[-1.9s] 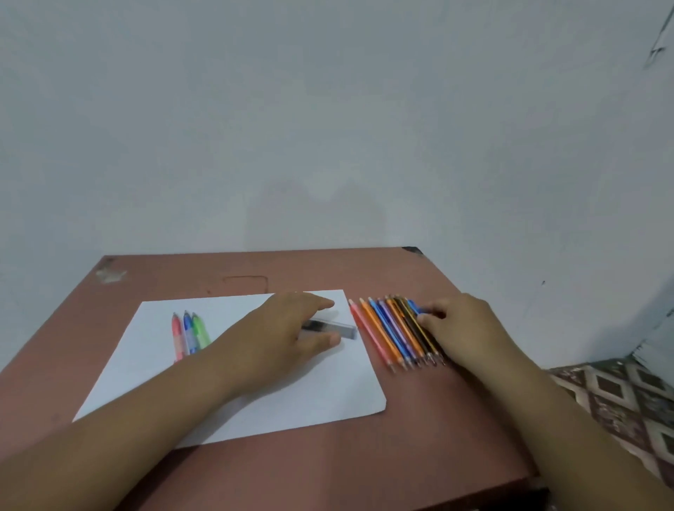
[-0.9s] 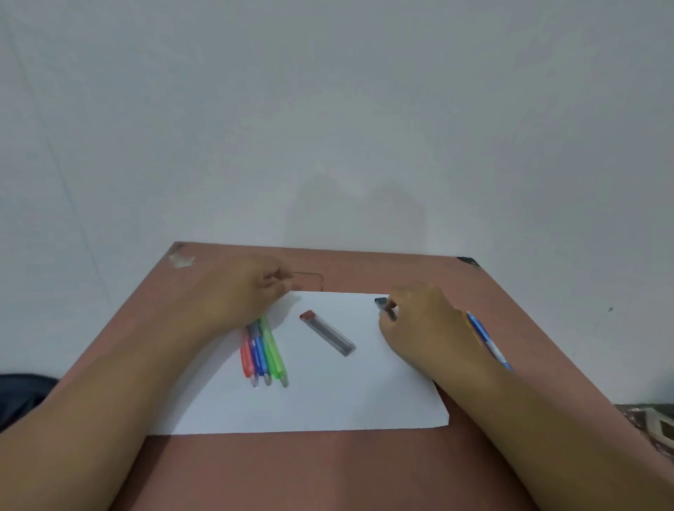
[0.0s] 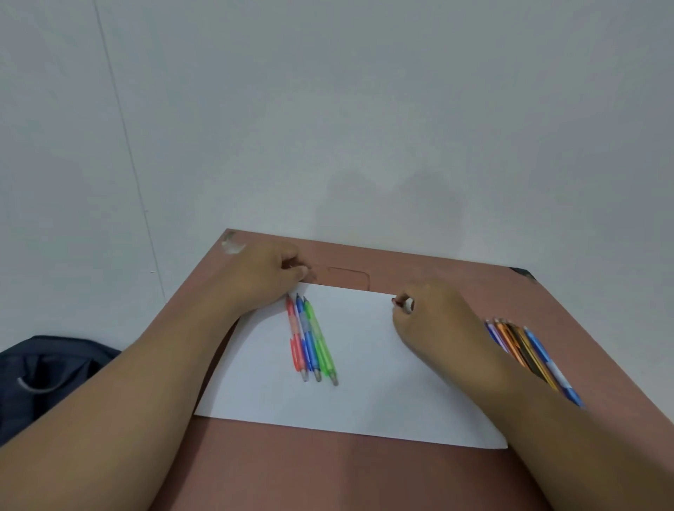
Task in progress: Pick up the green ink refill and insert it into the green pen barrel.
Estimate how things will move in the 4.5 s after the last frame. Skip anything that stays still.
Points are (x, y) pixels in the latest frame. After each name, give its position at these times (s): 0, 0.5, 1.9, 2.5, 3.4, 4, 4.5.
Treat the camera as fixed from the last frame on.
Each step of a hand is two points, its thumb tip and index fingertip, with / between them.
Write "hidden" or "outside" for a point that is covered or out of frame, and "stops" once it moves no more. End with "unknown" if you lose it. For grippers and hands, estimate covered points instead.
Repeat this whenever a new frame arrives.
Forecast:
green mechanical pencil: (320, 340) (324, 340) (357, 267) (328, 258) (324, 258) (332, 262) (332, 264)
small clear pencil cap: (335, 380) (339, 379) (401, 240) (396, 263) (368, 297) (370, 303) (370, 303)
tiny white eraser plug: hidden hidden hidden (372, 239) (370, 242) (389, 261) (380, 309)
left hand: (306, 267)/(313, 274) (300, 258)/(306, 268) (351, 279)/(358, 270) (321, 262)/(331, 255) stops
right hand: (401, 304)/(400, 310) (328, 321)/(304, 315) (403, 248)/(398, 243) (400, 264)/(393, 263) (367, 300)/(362, 291) (395, 263)/(389, 266) (383, 304)/(384, 311)

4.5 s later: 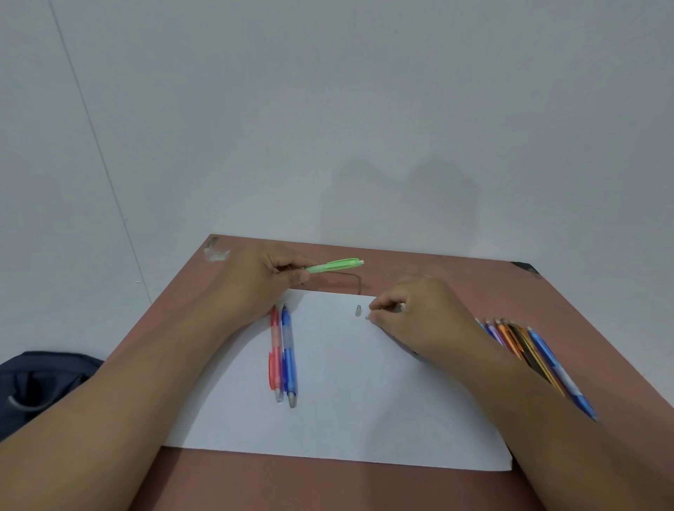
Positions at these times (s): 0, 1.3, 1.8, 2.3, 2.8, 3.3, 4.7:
lead case with red cap: hidden (409, 330) (385, 283) (375, 292) (392, 267) (386, 250) (382, 260)
green mechanical pencil: (318, 269) (337, 296) stops
left hand: (304, 271)/(318, 262) (326, 293)/(330, 291) (358, 278)/(368, 253) (345, 268)/(365, 263) (355, 267)/(370, 260) (353, 260)/(358, 251) (352, 279)/(363, 275)
right hand: (375, 309)/(376, 317) (397, 307)/(405, 323) (378, 292)/(371, 274) (374, 306)/(358, 282) (397, 279)/(382, 258) (412, 251)/(393, 237) (404, 270)/(377, 233)

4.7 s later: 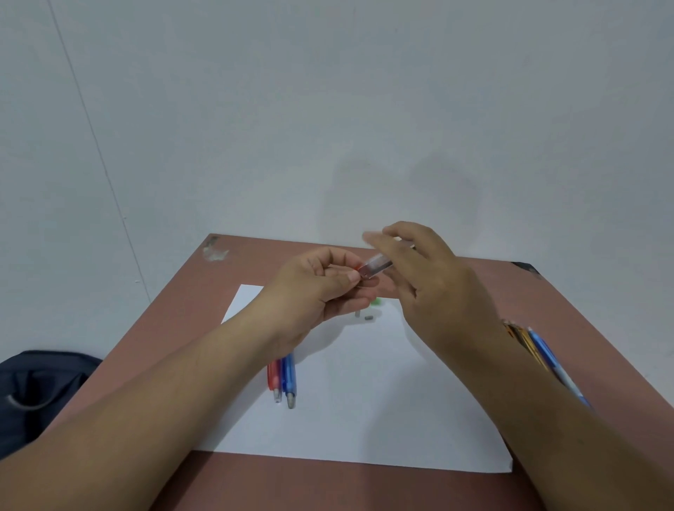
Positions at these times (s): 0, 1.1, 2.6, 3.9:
lead case with red cap: (381, 260) (390, 261) (391, 266) (394, 266)
thin pencil lead: hidden (368, 267) (360, 260) (358, 257)
left hand: (352, 279)/(362, 275) (347, 267)/(353, 270) (338, 250)/(342, 262) (336, 250)/(340, 254)
right hand: (403, 270)/(376, 233) (394, 273)/(382, 248) stops

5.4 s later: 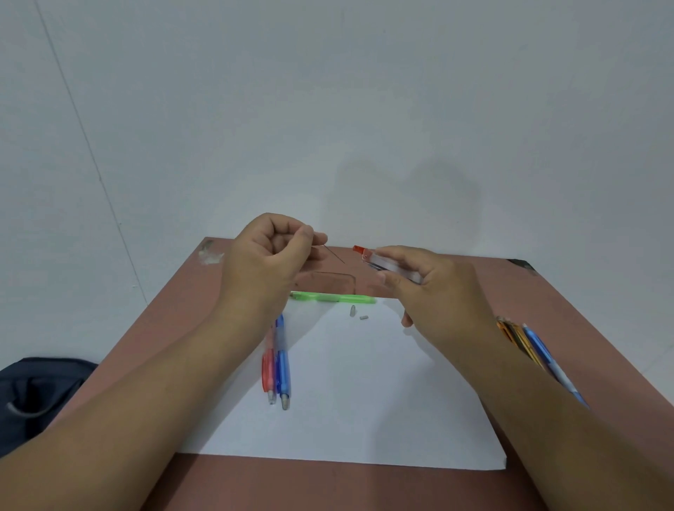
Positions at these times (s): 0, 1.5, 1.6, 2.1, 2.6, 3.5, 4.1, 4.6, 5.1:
lead case with red cap: (389, 264) (366, 282) (367, 289) (370, 315) (368, 366) stops
green mechanical pencil: (332, 297) (332, 297) (332, 297) (332, 297) (332, 297) (341, 290) (345, 256) (347, 259) (348, 261)
thin pencil lead: (331, 252) (326, 258) (325, 258) (323, 258) (347, 266) (395, 251) (414, 228) (407, 237) (401, 240)
left hand: (305, 231)/(307, 235) (322, 252)/(319, 228) (321, 251)/(318, 229) (320, 252)/(316, 230) (345, 264)/(341, 234) (333, 281)/(336, 283) (340, 260)/(340, 250) (338, 256)/(340, 243) (342, 262)/(341, 251)
right hand: (386, 269)/(373, 251) (369, 281)/(367, 244) (360, 286)/(364, 248) (360, 306)/(348, 272) (359, 280)/(358, 275) (385, 258)/(389, 261) (398, 244)/(393, 238) (385, 250)/(376, 245) (382, 250)/(379, 242)

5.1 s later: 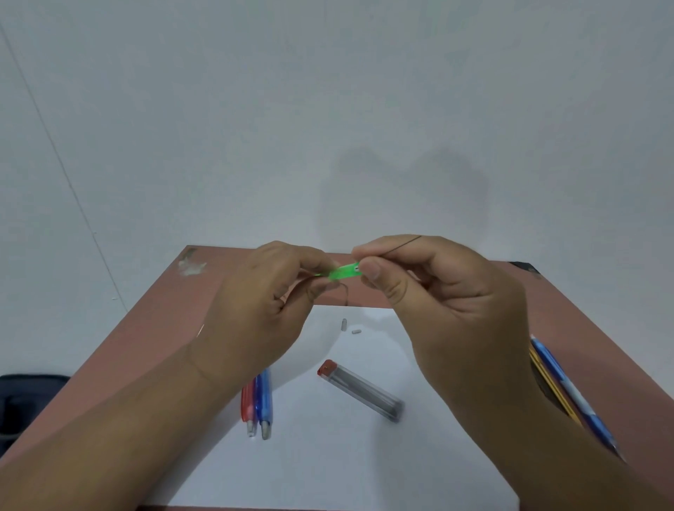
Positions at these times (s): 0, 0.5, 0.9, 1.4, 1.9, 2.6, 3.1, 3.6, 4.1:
green mechanical pencil: (335, 274) (338, 276) (338, 277) (323, 262) (314, 256) (319, 262) (313, 279) (317, 280) (320, 282)
tiny white eraser plug: (356, 332) (356, 332) (356, 332) (356, 332) (356, 332) (356, 332) (364, 308) (368, 274) (369, 285)
thin pencil lead: (392, 251) (406, 238) (395, 245) (343, 223) (333, 215) hidden hidden hidden hidden
left hand: (327, 274)/(328, 261) (335, 281)/(338, 267) (333, 282)/(337, 270) (323, 270)/(326, 261) (316, 265)/(316, 256) (312, 269)/(323, 260) (314, 283)/(319, 275) (315, 282)/(320, 276) (311, 286)/(323, 278)
right hand: (371, 263)/(367, 253) (383, 259)/(383, 251) (374, 261)/(374, 248) (377, 286)/(365, 274) (363, 315)/(355, 305) (370, 296)/(359, 285) (370, 304)/(369, 316) (379, 278)/(377, 284) (381, 287)/(382, 295)

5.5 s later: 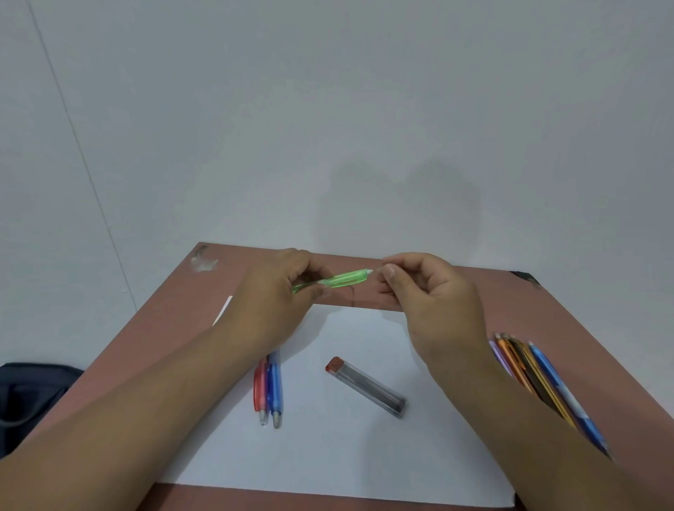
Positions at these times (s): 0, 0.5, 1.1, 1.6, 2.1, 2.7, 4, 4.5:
green mechanical pencil: (326, 282) (335, 284) (440, 279) (458, 277) (458, 281) (462, 279) (440, 276) (445, 264)
small clear pencil cap: (379, 271) (379, 273) (483, 239) (519, 244) (520, 251) (522, 250) (492, 241) (469, 207)
left hand: (324, 285)/(332, 278) (330, 289)/(340, 282) (336, 254)/(373, 304) (363, 274)/(407, 320) (359, 275)/(401, 317) (358, 279)/(397, 312) (384, 313)/(389, 317) (400, 304)/(417, 313)
right hand: (390, 271)/(385, 265) (383, 273)/(378, 271) (472, 237)/(459, 249) (512, 240)/(493, 271) (512, 245)/(496, 274) (513, 244)/(498, 271) (490, 234)/(462, 254) (434, 246)/(423, 254)

